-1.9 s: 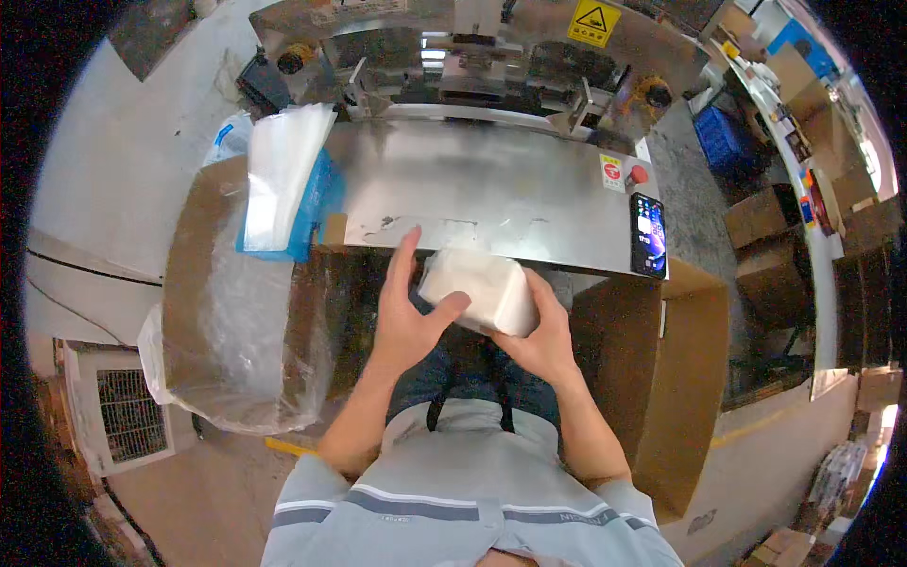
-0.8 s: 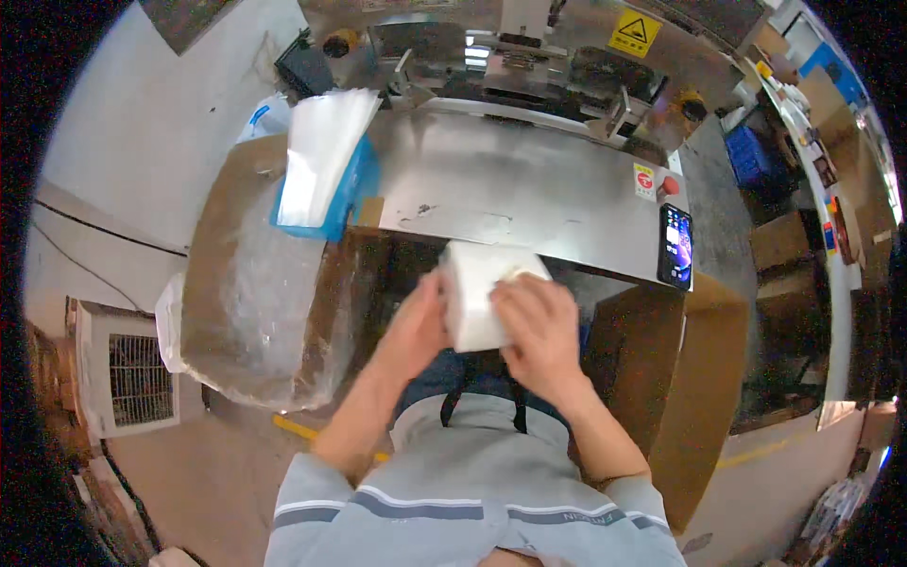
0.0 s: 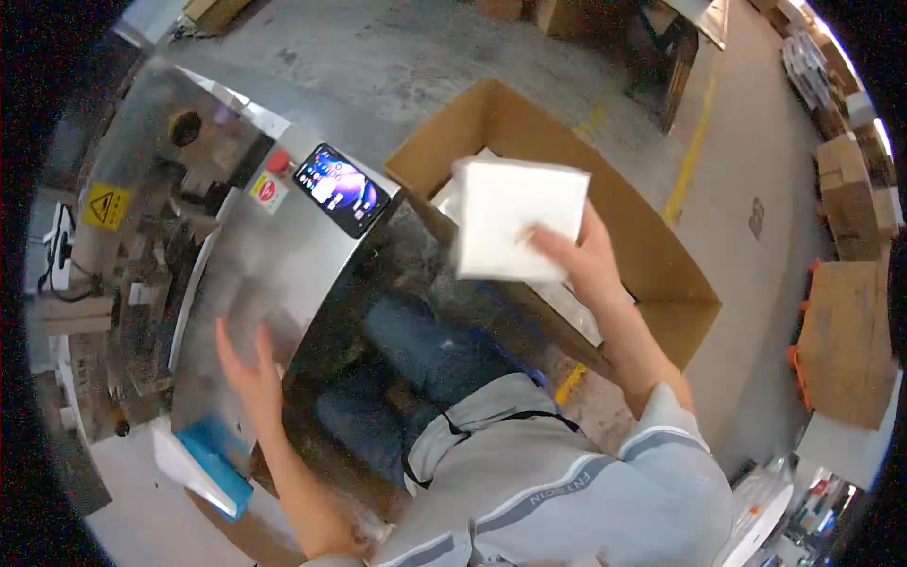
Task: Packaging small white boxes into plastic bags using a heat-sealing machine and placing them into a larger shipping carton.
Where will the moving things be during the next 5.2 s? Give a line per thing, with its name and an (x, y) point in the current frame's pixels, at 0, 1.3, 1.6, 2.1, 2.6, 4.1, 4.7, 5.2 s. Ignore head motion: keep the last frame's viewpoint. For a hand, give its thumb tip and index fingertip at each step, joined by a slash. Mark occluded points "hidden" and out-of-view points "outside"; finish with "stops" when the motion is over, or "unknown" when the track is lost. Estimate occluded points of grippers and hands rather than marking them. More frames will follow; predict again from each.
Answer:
clear plastic bag: hidden hidden hidden (210, 484) (166, 504) (298, 411) (306, 400) (298, 410)
left hand: (264, 334)/(230, 316) (264, 351)/(235, 344) (279, 318)/(264, 315) (215, 483)/(207, 489) (193, 507)/(191, 502) (303, 412)/(286, 392) (305, 417)/(307, 409) (302, 445)/(296, 438)
right hand: (539, 232)/(548, 198) (504, 244)/(507, 254) (537, 192)/(531, 192) (441, 218)/(437, 201) (296, 333)/(286, 314) (309, 398)/(300, 392) (322, 388)/(323, 377) (326, 386)/(325, 376)

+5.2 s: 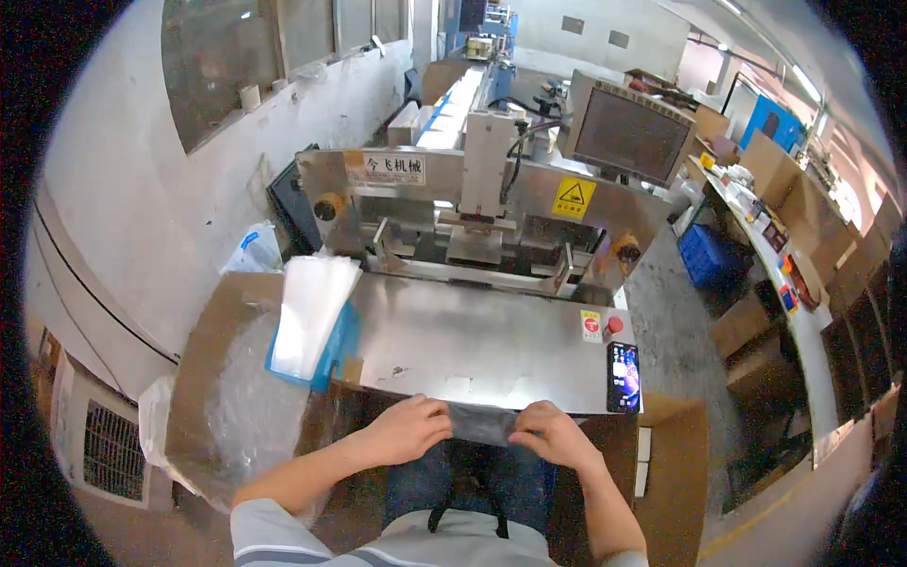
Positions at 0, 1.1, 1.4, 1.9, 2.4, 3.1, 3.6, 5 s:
clear plastic bag: (482, 424) (450, 315) (448, 285) (466, 270) (463, 297) (463, 300) (469, 294) hidden
left hand: (450, 438)/(450, 429) (450, 256)/(442, 271) (454, 248)/(442, 252) (462, 254)/(445, 230) (505, 359)/(483, 327) (498, 363)/(478, 335) (494, 365)/(477, 339) (453, 309)/(421, 294)
right hand: (521, 440)/(523, 434) (502, 282)/(502, 283) (498, 257)/(500, 256) (483, 279)/(489, 254) (477, 278)/(484, 252) (477, 276)/(482, 247) (480, 260)/(486, 238) (497, 311)/(514, 299)

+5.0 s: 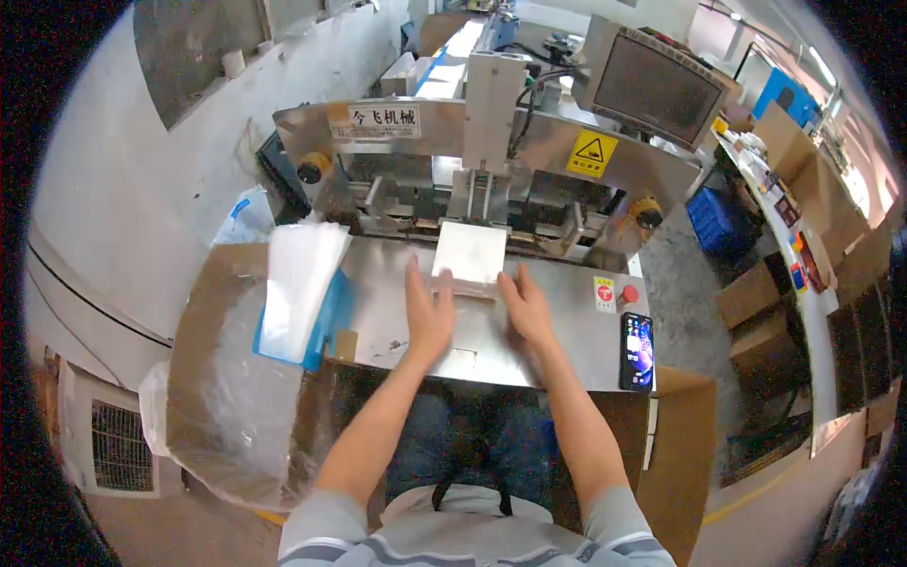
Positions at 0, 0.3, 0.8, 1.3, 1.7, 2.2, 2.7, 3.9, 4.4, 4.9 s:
white plastic-wrapped pack: (469, 258) (475, 264) (531, 362) (538, 375) (533, 376) (514, 377) (501, 397) (587, 521) hidden hidden
left hand: (457, 278)/(422, 260) (462, 260)/(450, 263) (498, 276)/(487, 259) (491, 267)/(487, 257) (502, 242)/(481, 247) (190, 377)/(175, 373) (489, 398)/(477, 360) (520, 353)/(516, 326) (365, 262)/(362, 249) (279, 260)/(270, 262)
right hand: (505, 278)/(523, 264) (497, 270)/(507, 259) (542, 390)/(565, 332) (545, 412)/(575, 353) (539, 412)/(568, 355) (527, 412)/(551, 365) (536, 459)/(532, 437) (592, 497)/(578, 509) (655, 459)/(652, 456) (660, 429)/(662, 418)

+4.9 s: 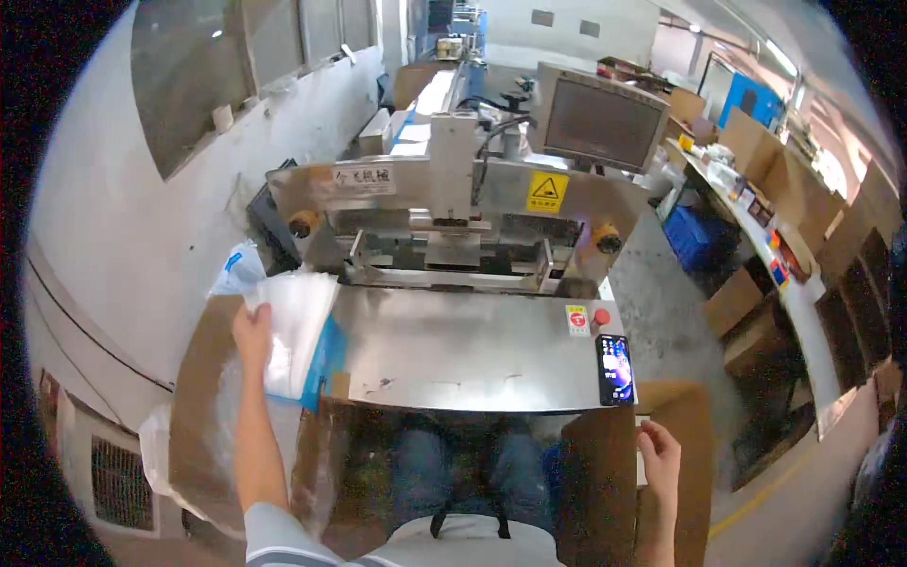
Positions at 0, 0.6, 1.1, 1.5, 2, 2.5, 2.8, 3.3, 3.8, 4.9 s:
clear plastic bag: (272, 319) (457, 420) (482, 442) (496, 450) (481, 400) (447, 321) (448, 288) (445, 311) (449, 302) hidden
left hand: (272, 307)/(263, 310) (447, 419)/(456, 412) (472, 433)/(465, 422) (489, 451)/(490, 438) (453, 405)/(450, 402) (438, 278)/(427, 285) (442, 259)/(432, 253) (471, 372)/(450, 343) (471, 369)/(450, 344) (452, 357)/(416, 330)
right hand: (645, 437)/(646, 426) (511, 427)/(522, 393) (502, 451)/(505, 444) (513, 448)/(516, 444) (511, 403)/(517, 399) (479, 290)/(485, 292) (473, 266)/(475, 255) (460, 284)/(464, 256) (463, 277)/(471, 253) (489, 299)/(496, 282)

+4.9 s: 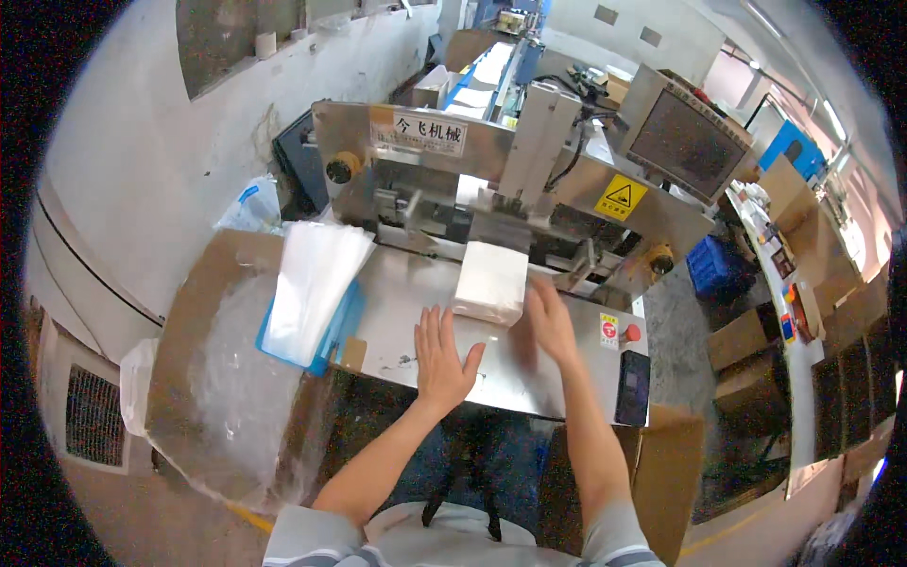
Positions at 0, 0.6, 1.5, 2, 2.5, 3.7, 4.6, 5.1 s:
white plastic-wrapped pack: (490, 282) (490, 282) (529, 367) (518, 409) (538, 402) (631, 518) (604, 522) (609, 502)
left hand: (482, 347)/(449, 311) (479, 346)/(449, 313) (493, 302)/(488, 305) (523, 348)/(521, 346) (262, 394)/(267, 381) (502, 378)/(501, 348) unknown
right hand: (531, 293)/(539, 276) (524, 324)/(534, 307) (543, 373)/(560, 337) (538, 418)/(551, 370) (542, 430)/(581, 374) (644, 524)/(643, 526) (603, 530)/(603, 534) (599, 515)/(594, 518)

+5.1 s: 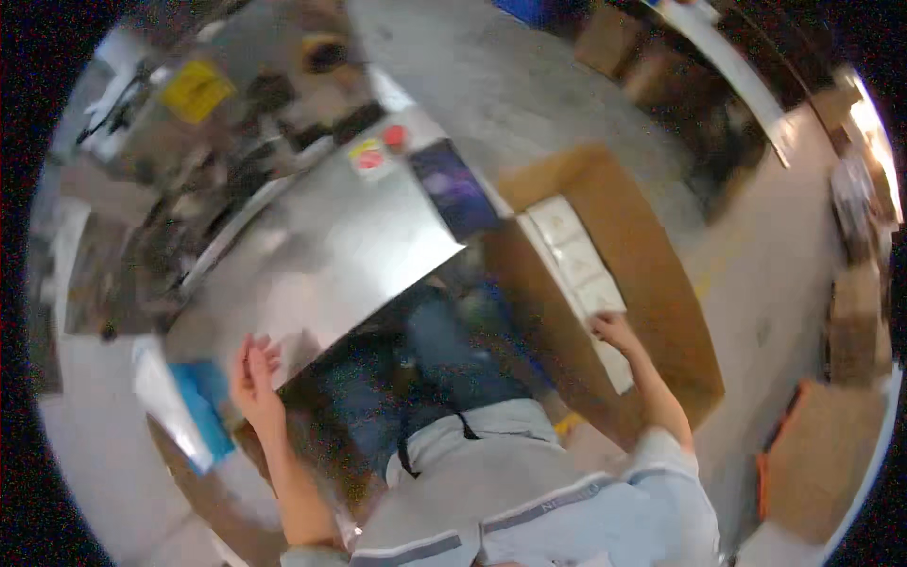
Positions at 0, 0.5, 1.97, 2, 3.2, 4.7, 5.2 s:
clear plastic bag: hidden (189, 393) (377, 390) (378, 389) (310, 312) (261, 255) (268, 236)
left hand: (255, 352)/(252, 335) (176, 387)/(171, 397) (367, 380)/(369, 379) (360, 377)/(357, 374) (273, 315)/(274, 319) (319, 307)/(283, 294) (295, 312)/(252, 310)
right hand: (598, 319)/(598, 323) (606, 253)/(603, 240) (380, 360)/(377, 351) (381, 363)/(379, 353) (325, 269)/(335, 262) (262, 211)/(254, 184) (244, 200)/(239, 175)

